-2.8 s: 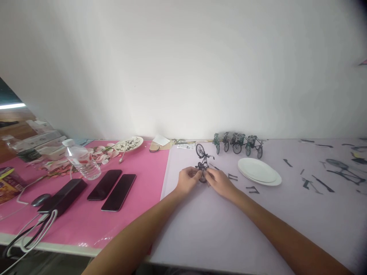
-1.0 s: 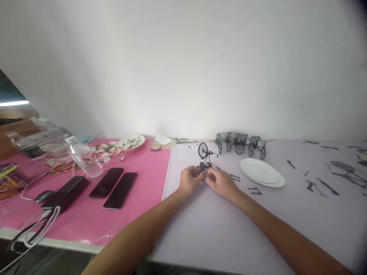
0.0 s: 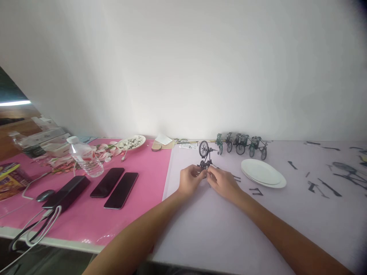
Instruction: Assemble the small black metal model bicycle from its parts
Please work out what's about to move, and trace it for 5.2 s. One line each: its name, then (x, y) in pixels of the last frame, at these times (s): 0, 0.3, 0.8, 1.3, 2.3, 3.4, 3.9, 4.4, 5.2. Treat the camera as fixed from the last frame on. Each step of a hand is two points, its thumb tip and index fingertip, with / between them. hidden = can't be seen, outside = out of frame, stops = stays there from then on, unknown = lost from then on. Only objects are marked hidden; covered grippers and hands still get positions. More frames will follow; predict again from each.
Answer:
small black model bicycle: (205, 160) (205, 159) (204, 160) (206, 160) (203, 159) (198, 158) (191, 162) stops
small black U-shaped bracket: (237, 179) (237, 179) (237, 179) (237, 179) hidden (215, 170) (208, 172) stops
left hand: (206, 171)/(202, 171) (206, 170)/(202, 171) (205, 170)/(202, 170) (205, 170)/(203, 170) (204, 169)/(200, 168) (200, 167)/(197, 167) (204, 170)/(195, 164) (204, 169)/(198, 166) (197, 162)/(195, 163)
right hand: (208, 175)/(210, 178) (209, 173)/(209, 177) (209, 174)/(210, 178) (209, 173)/(210, 178) (236, 178)/(231, 176) (214, 169)/(212, 170) (208, 173)/(208, 175) (210, 170)/(208, 170) (209, 171)/(207, 171)

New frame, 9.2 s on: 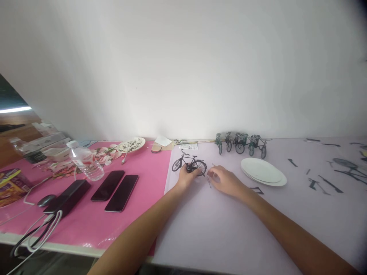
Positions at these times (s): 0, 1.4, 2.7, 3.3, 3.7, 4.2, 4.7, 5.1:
right hand: (212, 178)/(209, 177) (210, 175)/(209, 177) (214, 181)/(216, 185) (214, 180)/(214, 183) (212, 173)/(213, 176) (209, 169)/(212, 174) stops

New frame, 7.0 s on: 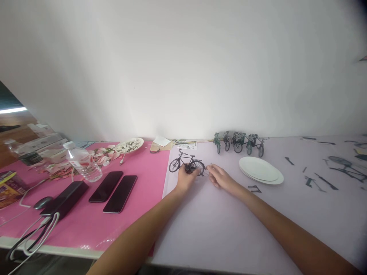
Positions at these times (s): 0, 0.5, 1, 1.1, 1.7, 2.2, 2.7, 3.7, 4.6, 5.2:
small black model bicycle: (187, 164) (188, 164) (189, 165) (188, 165) (189, 165) (189, 165) (191, 166) (198, 170) (200, 172) (206, 165)
left hand: (200, 168)/(193, 166) (202, 170)/(195, 167) (203, 171)/(195, 168) (203, 171)/(195, 168) (203, 172)/(194, 166) (192, 166)/(194, 167) (196, 168)/(196, 167) (206, 181)/(205, 173) (208, 181)/(208, 173) (208, 172)/(206, 172)
right hand: (208, 166)/(209, 173) (206, 167)/(206, 170) (207, 167)/(207, 170) (207, 166)/(207, 170) (207, 166)/(208, 169) (207, 168)/(207, 170) (208, 167)/(208, 172) (205, 171)/(205, 171) (204, 175)/(203, 174) (209, 167)/(208, 166)

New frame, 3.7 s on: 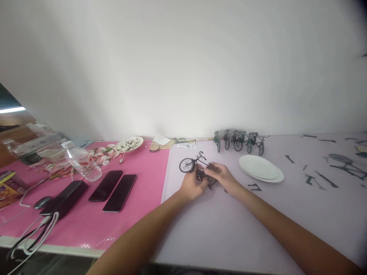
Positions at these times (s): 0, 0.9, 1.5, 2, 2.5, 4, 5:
small black model bicycle: (198, 169) (199, 170) (206, 164) (206, 164) (203, 163) (194, 159) (198, 160)
left hand: (206, 179)/(205, 172) (208, 180)/(208, 172) (207, 170)/(206, 170) (205, 168)/(206, 177) (205, 169)/(207, 176) (199, 164)/(198, 173) (204, 169)/(201, 173)

